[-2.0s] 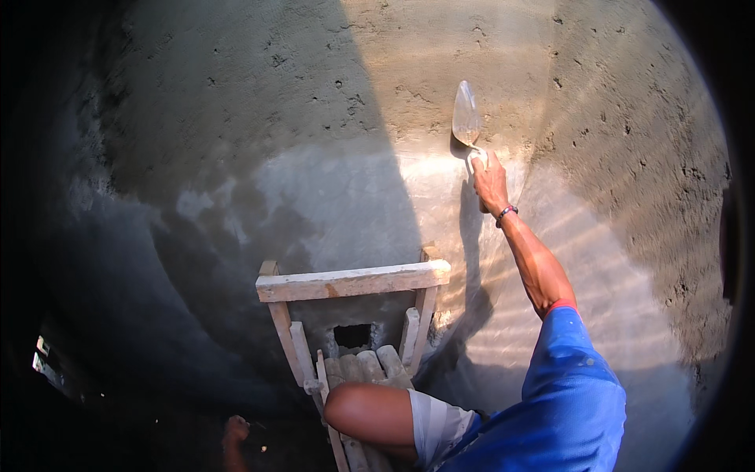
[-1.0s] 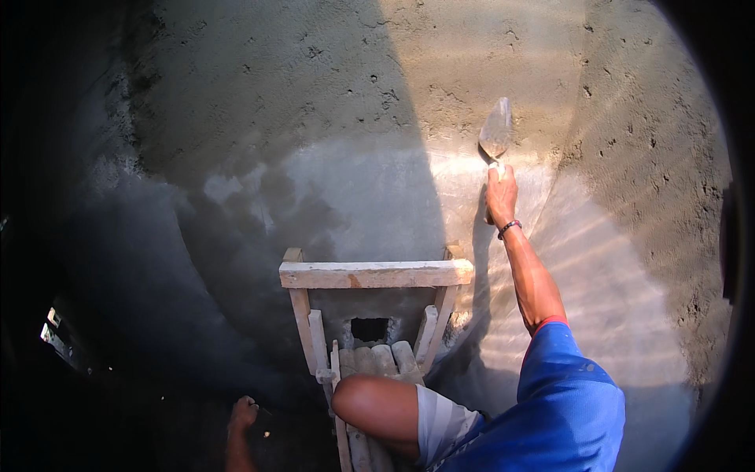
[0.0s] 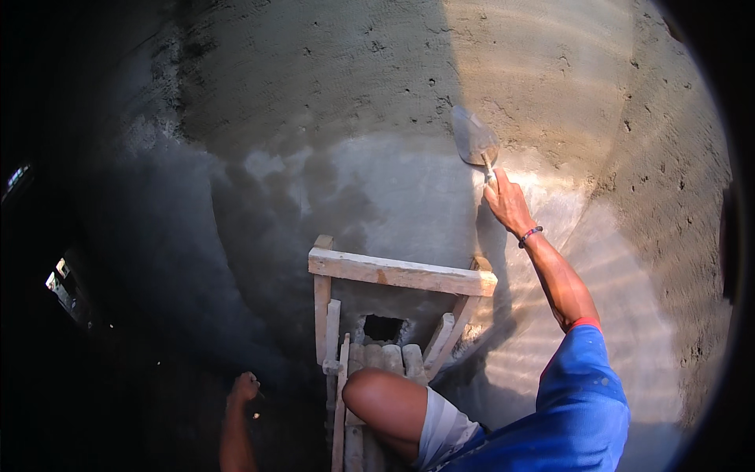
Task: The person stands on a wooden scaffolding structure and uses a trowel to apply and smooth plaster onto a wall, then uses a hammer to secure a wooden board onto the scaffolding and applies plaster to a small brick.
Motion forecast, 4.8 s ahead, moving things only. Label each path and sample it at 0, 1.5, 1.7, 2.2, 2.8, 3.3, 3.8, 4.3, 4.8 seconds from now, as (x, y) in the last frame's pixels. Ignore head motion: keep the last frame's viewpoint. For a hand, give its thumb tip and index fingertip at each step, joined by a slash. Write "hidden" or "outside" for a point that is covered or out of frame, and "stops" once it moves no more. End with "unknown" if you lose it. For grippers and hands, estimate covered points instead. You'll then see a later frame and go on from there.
pointed steel trowel with wooden handle: (480, 147) (316, 202) (290, 132) (260, 196) (399, 135) (474, 153) (495, 203) (523, 202) (469, 237)
left hand: (258, 384)/(254, 380) (241, 393)/(239, 389) (242, 395)/(240, 391) (239, 408)/(235, 404) (239, 392)/(236, 394) (242, 378)/(242, 378) (256, 374)/(255, 375) (264, 370)/(262, 371) (265, 379)/(264, 381)
right hand: (489, 187)/(494, 177) (339, 212)/(341, 202) (301, 168)/(311, 157) (278, 210)/(285, 205) (411, 180)/(416, 176) (479, 194)/(484, 189) (513, 240)/(518, 231) (521, 238)/(523, 238) (491, 271)/(495, 262)

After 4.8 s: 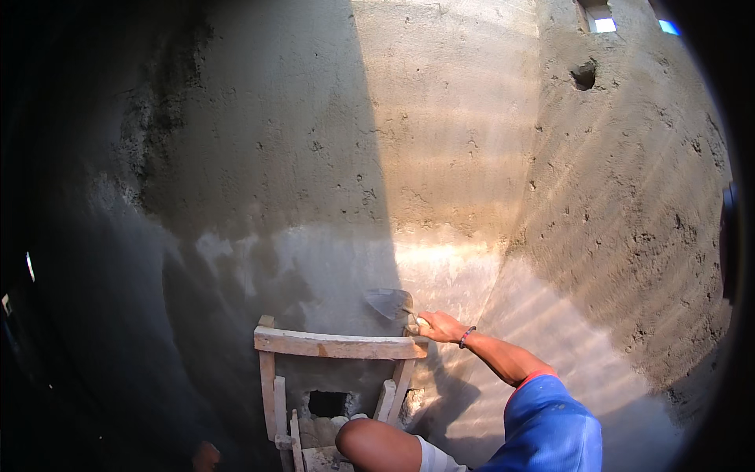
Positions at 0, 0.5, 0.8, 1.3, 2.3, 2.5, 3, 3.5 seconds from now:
pointed steel trowel with wooden handle: (398, 308) (426, 352) (489, 323) (468, 322) (520, 274) (488, 356) (475, 280) (460, 284)
right hand: (422, 334)/(424, 326) (441, 385)/(443, 377) (482, 344)/(483, 346) (469, 321)/(468, 324) (514, 295)/(520, 294) (486, 368)/(489, 370) (480, 304)/(486, 301) (473, 305)/(479, 302)

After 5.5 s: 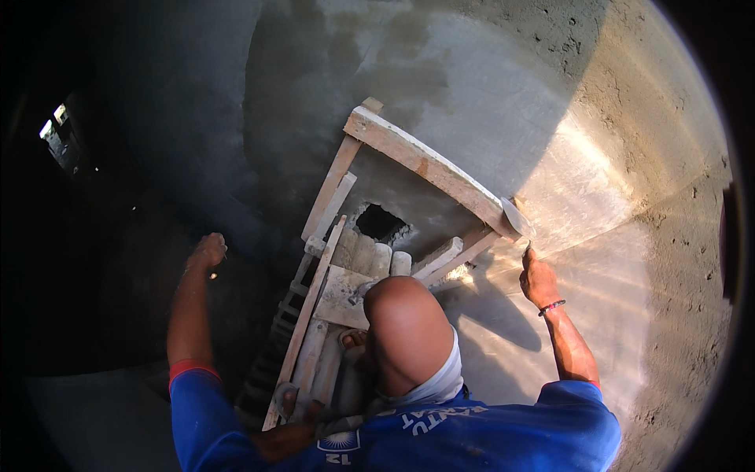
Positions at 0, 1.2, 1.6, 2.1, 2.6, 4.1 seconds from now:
pointed steel trowel with wooden handle: (519, 225) (399, 134) (414, 96) (355, 203) (402, 242) (393, 230)
left hand: (224, 250)/(221, 247) (175, 221)/(172, 213) (180, 333)/(175, 324) (223, 377)/(234, 387) (249, 413)/(236, 402) (275, 436)/(262, 428)
right hand: (529, 269)/(530, 249) (413, 166)/(415, 161) (417, 128)/(421, 124) (391, 232)/(385, 225) (420, 246)/(414, 241) (419, 222)/(404, 220)

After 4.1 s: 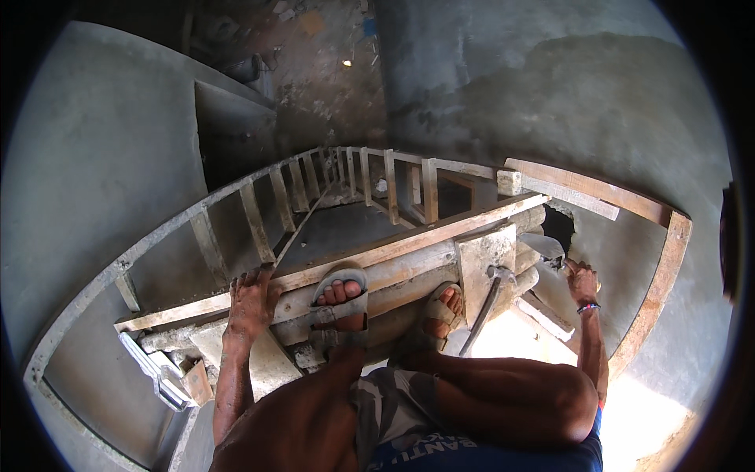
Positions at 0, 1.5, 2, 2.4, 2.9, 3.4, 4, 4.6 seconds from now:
pointed steel trowel with wooden handle: (552, 253) (576, 227) (518, 195) (433, 247) (245, 290) (170, 307) (206, 336) (199, 325)
left hand: (274, 290)/(271, 267) (290, 282)/(288, 260) (290, 290)/(281, 273) (220, 327)/(204, 314) (296, 354)/(249, 330) unknown
right hand: (571, 278)/(567, 261) (576, 264)/(575, 252) (543, 246)/(537, 228) (484, 268)/(455, 239) (293, 318)/(278, 294) (206, 318)/(201, 306) (228, 341)/(202, 325) (212, 334)/(194, 311)

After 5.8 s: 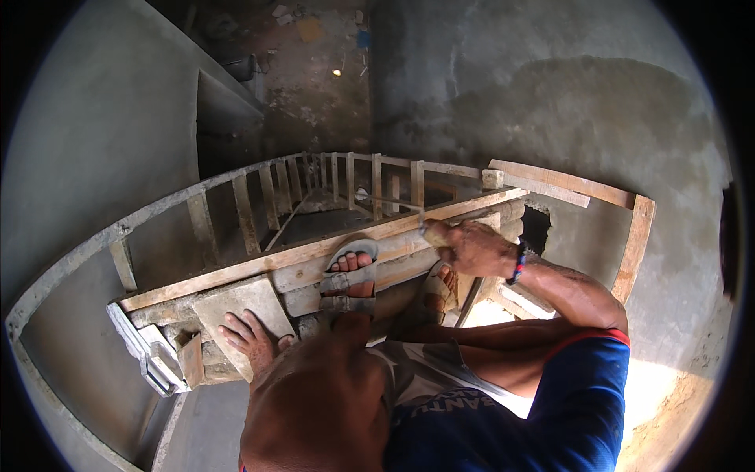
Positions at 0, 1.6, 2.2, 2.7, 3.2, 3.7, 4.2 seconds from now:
pointed steel trowel with wooden handle: (422, 224) (473, 205) (472, 213) (475, 165) (461, 203) (450, 215) (450, 218)
small wooden plastering float: (191, 358) (191, 358) (191, 358) (191, 358) (191, 358) (195, 348) (207, 300)
left hand: (282, 337)/(242, 312) (296, 343)/(253, 317) unknown
right hand: (452, 254)/(438, 231) (513, 244)/(504, 225) (503, 245)/(491, 226) (503, 224)/(497, 193) (505, 226)/(486, 204) (493, 234)/(472, 213) (485, 249)/(470, 221)

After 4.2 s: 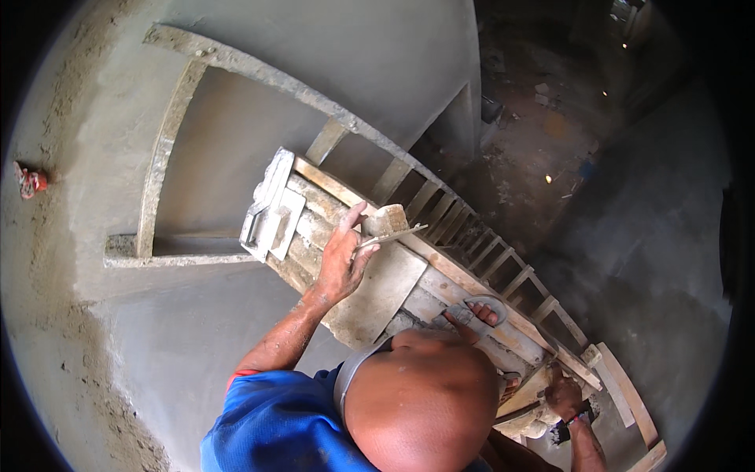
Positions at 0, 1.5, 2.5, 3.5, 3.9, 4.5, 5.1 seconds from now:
pointed steel trowel with wooden handle: (550, 352) (566, 245) (541, 267) (547, 266) (534, 268) (523, 268) (577, 226)
small wooden plastering float: (387, 231) (465, 231) (477, 238) (477, 233) (476, 233) (492, 243) (491, 249)
left hand: (376, 246)/(357, 248) (454, 198)/(469, 188) (479, 205)/(489, 192) (486, 199)/(502, 188) (488, 200)/(496, 186) (504, 208)/(518, 199) (512, 226)/(516, 206)
right hand: (549, 393)/(558, 366) (552, 315)/(572, 279) (559, 324)/(564, 295) (550, 327)/(562, 299) (547, 324)/(554, 293) (537, 335)/(546, 305) (572, 297)/(586, 266)

